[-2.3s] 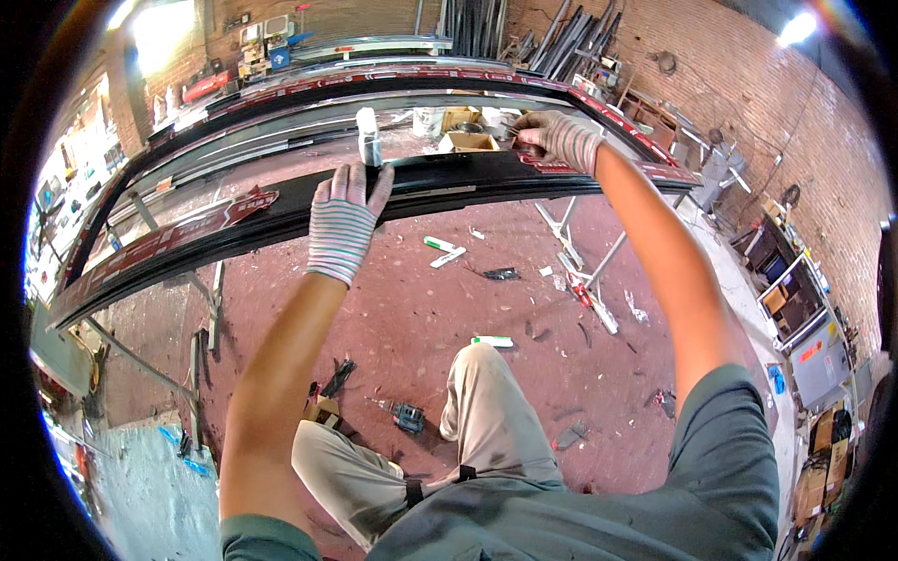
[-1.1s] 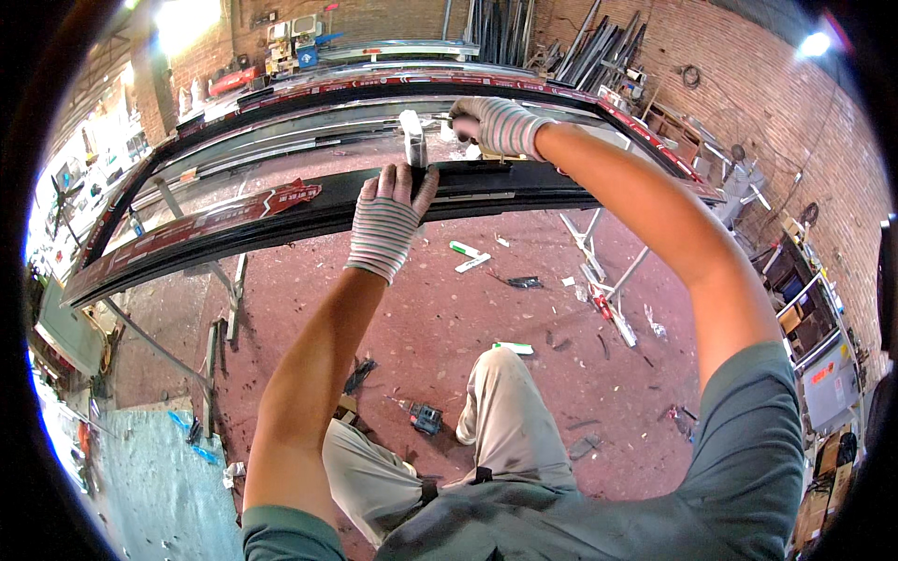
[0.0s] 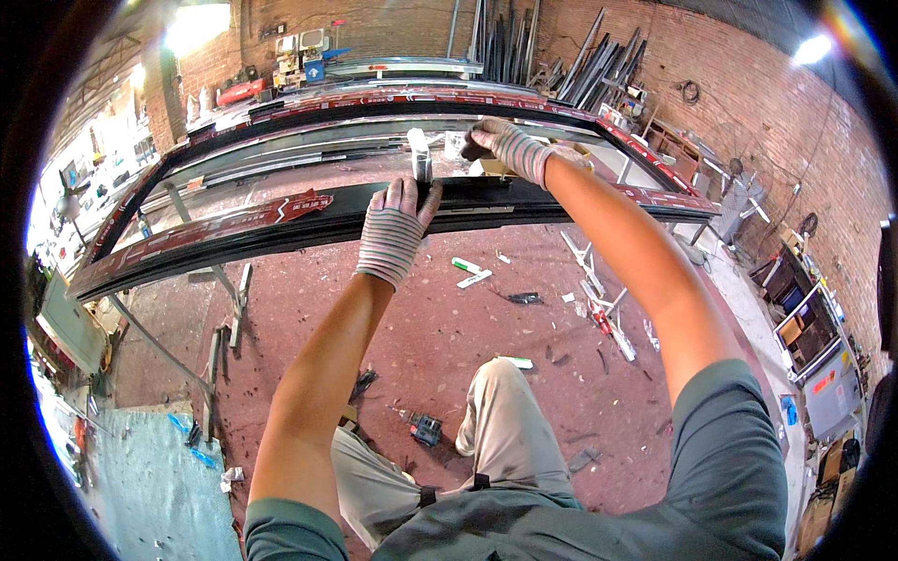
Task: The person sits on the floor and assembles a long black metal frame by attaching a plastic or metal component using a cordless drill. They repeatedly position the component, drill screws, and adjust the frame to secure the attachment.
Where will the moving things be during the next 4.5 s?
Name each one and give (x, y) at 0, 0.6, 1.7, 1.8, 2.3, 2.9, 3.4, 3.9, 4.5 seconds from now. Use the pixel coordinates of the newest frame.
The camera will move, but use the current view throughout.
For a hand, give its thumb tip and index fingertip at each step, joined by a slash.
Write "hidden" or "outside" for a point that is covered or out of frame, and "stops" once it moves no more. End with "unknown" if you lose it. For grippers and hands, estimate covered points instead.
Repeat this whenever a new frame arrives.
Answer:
cordless drill: (425, 429) (425, 429) (425, 429) (425, 429) (418, 420) (560, 345) (653, 237) (565, 125) (553, 112)
long silver screw: (470, 135) (465, 114) hidden hidden (499, 181) hidden hidden hidden hidden
left hand: (417, 210)/(435, 181) (413, 218)/(434, 181) (422, 224)/(435, 174) (420, 223)/(430, 177) (415, 236)/(425, 190) (416, 238)/(428, 187) (416, 232)/(429, 185) (414, 214)/(430, 186) (417, 223)/(432, 186)
right hand: (467, 134)/(462, 140) (462, 131)/(460, 129) (455, 366)/(449, 354) (457, 395)/(459, 381) (425, 434)/(429, 415) (551, 386)/(541, 350) (631, 259)/(624, 254) (566, 150)/(575, 154) (562, 140)/(573, 143)

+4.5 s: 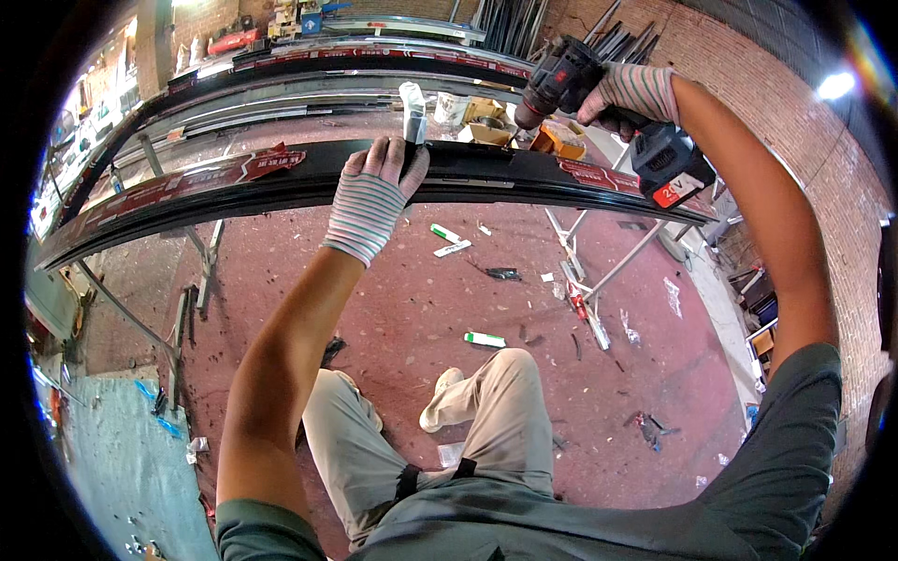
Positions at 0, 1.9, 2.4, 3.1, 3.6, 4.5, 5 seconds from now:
cordless drill: (578, 84) (544, 43) (494, 54) (487, 49) (482, 47) (492, 30) (509, 18)
left hand: (400, 189)/(423, 149) (410, 208)/(404, 197) (400, 204)/(400, 195) (396, 197)/(399, 188) (401, 198)/(401, 186) (417, 206)/(409, 184) (436, 202)/(413, 170)
right hand: (582, 117)/(593, 123) (550, 73)/(554, 73) (504, 89)/(511, 87) (500, 77)/(513, 79) (496, 78)/(510, 78) (513, 69)/(517, 67) (525, 54)/(545, 48)

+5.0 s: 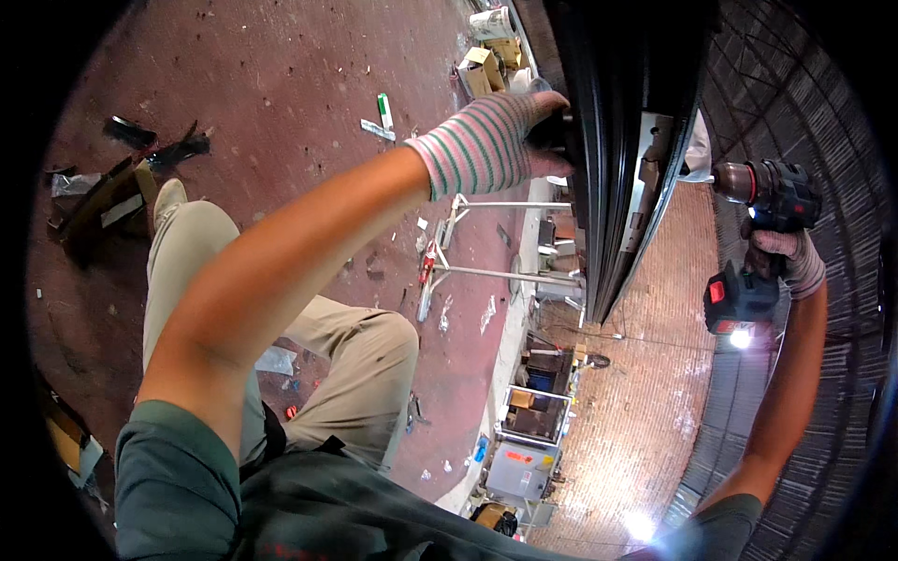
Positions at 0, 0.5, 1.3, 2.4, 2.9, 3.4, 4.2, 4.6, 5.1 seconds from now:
cordless drill: (776, 208) (779, 210) (627, 386) (395, 388) (361, 379) (355, 347) hidden hidden (328, 349)
black metal door frame with red tape: (624, 140) (624, 140) (624, 140) (624, 140) (624, 140) (624, 140) (624, 140) (527, 106) (537, 119)
left hand: (558, 170)/(570, 111) (573, 163)/(573, 103) (545, 153)/(541, 110) (546, 166)/(548, 158) (637, 162)/(658, 147) (636, 189)/(657, 167) (624, 263)/(675, 253) outside outside
right hand: (757, 238)/(750, 231) (759, 236)/(747, 229) (607, 410)/(617, 378) (379, 394)/(390, 375) (347, 380)/(355, 374) (348, 355)/(357, 342) (313, 343)/(311, 347) (586, 301)/(636, 308) (595, 269)/(628, 243)

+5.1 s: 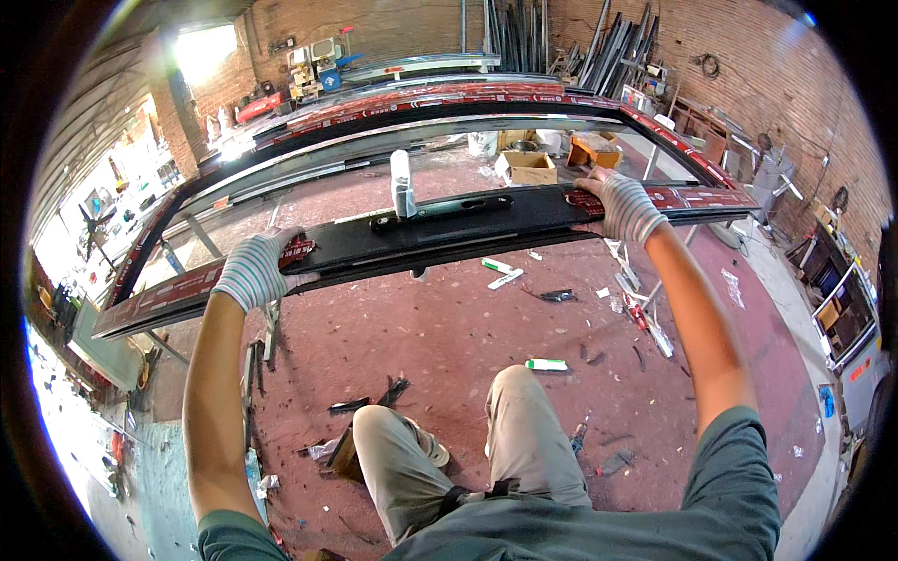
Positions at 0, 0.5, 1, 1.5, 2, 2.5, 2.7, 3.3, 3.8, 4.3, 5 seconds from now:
black metal door frame with red tape: (446, 234) (431, 259) (375, 272) stops
small green and white carton: hidden hidden (373, 440) (373, 440) (378, 437) (367, 470) (358, 490) (391, 495) (418, 479) (441, 457) (479, 426)
open black and brown cardboard box: (347, 456) (347, 456) (347, 456) (345, 451) (362, 448) (337, 472) stops
left hand: (314, 279)/(296, 229) (292, 327)/(265, 281) outside (370, 460)/(370, 457) (367, 450)/(366, 449) (362, 478)/(355, 480) (337, 500)/(330, 496) (353, 518)/(336, 507) (349, 490)/(375, 490) (389, 463)/(413, 463) (397, 491)/(430, 478)
right hand: (580, 230)/(580, 181) (597, 229)/(597, 200) (544, 373)/(556, 351) (561, 379)/(578, 359) (559, 369)/(573, 354) (557, 363)/(567, 348) (501, 386)/(503, 360) (394, 526)/(371, 498) (404, 501)/(406, 497) (406, 525)/(376, 499) (434, 443)/(427, 423)

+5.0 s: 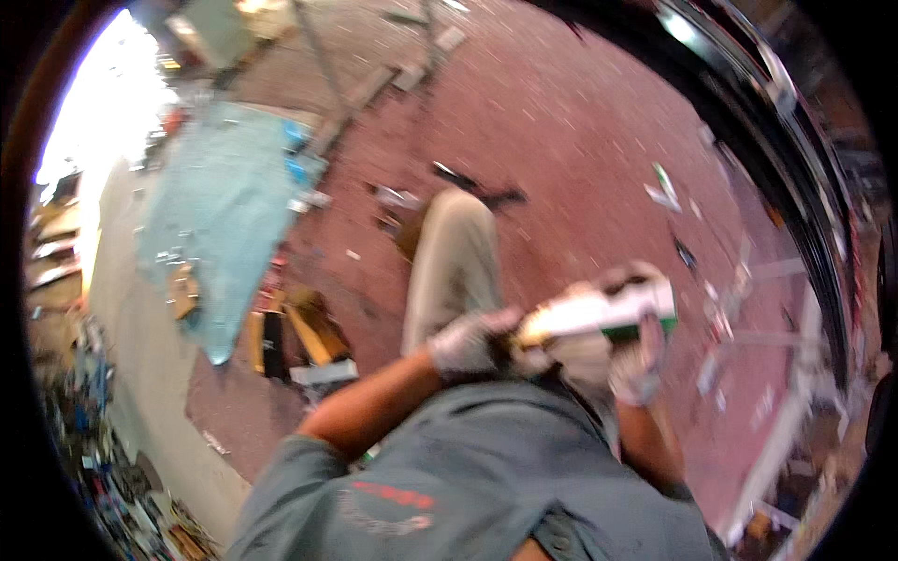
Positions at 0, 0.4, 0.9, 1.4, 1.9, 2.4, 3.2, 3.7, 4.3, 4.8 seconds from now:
small green and white carton: (617, 310) (612, 316) (581, 254) (499, 235) stops
brass lock cylinder: (525, 339) (543, 356) (529, 326) (524, 328) (537, 328) (543, 328) (533, 312) (531, 325) (478, 275) (437, 253)
bunch of keys: hidden (552, 376) (542, 345) (551, 343) (568, 331) hidden hidden hidden (861, 297) hidden
small clear plastic sleeve: hidden hidden hidden hidden hidden (474, 333) (424, 287) (264, 269) (338, 276) (338, 276)
left hand: (518, 312)/(550, 323) (538, 343)/(559, 349) (521, 318)/(542, 326) (519, 319)/(541, 327) (535, 320)/(545, 339) (524, 328)/(520, 339) (477, 281)/(483, 286) (408, 288)/(403, 232) (474, 281)/(476, 289) (435, 254)/(439, 262)
right hand: (644, 307)/(640, 277) (657, 295)/(632, 282) (620, 283)/(631, 275) (567, 338)/(565, 331) (575, 307)/(562, 312) (588, 306)/(563, 312) (590, 312)/(555, 310) (569, 322)/(548, 315) (865, 295)/(871, 281) (701, 278)/(709, 259)

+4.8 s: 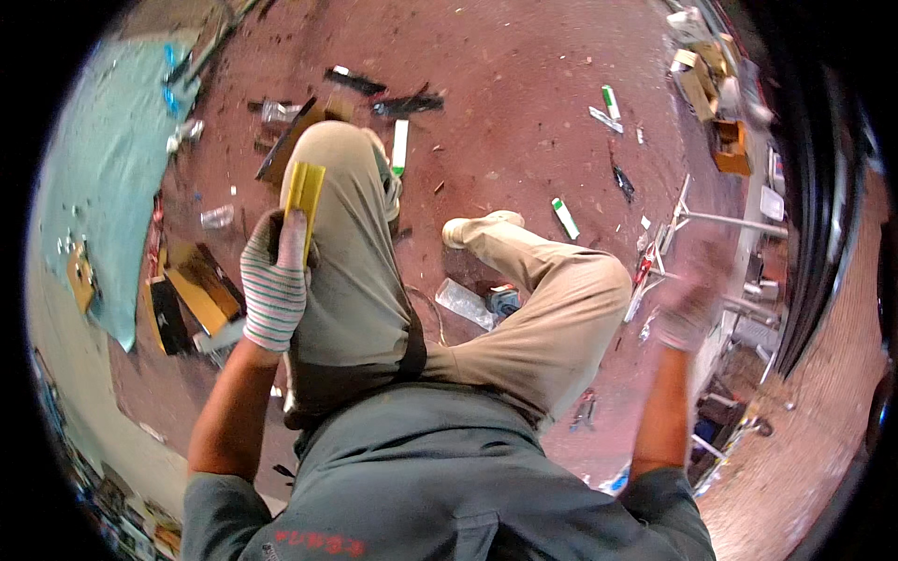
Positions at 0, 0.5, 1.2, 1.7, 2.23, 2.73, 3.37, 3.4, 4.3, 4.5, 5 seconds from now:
brass lock cylinder: (300, 210) (255, 222) (281, 212) (393, 238) (459, 308) (484, 421) (436, 319) (437, 317) (665, 348) (707, 356) hidden
small dark screw: (439, 187) (439, 187) (459, 172) hidden hidden hidden hidden hidden hidden hidden hidden
left hand: (295, 215)/(306, 221) (255, 252)/(236, 242) (282, 236)/(274, 233) (378, 269)/(377, 245) (430, 334)/(421, 312) (482, 483)/(526, 453) (456, 345)/(461, 303) (464, 347)/(469, 307) (645, 367)/(647, 336) (692, 380)/(702, 347) (791, 198)/(788, 195)
right hand: (684, 264)/(698, 242) (456, 187)/(450, 178) (464, 179)/(458, 173) (432, 236)/(426, 223) (526, 315)/(503, 298) (523, 342)/(484, 335) (479, 334)/(465, 314) (473, 332)/(461, 312) (673, 381)/(668, 348) (705, 384)/(707, 356) unknown

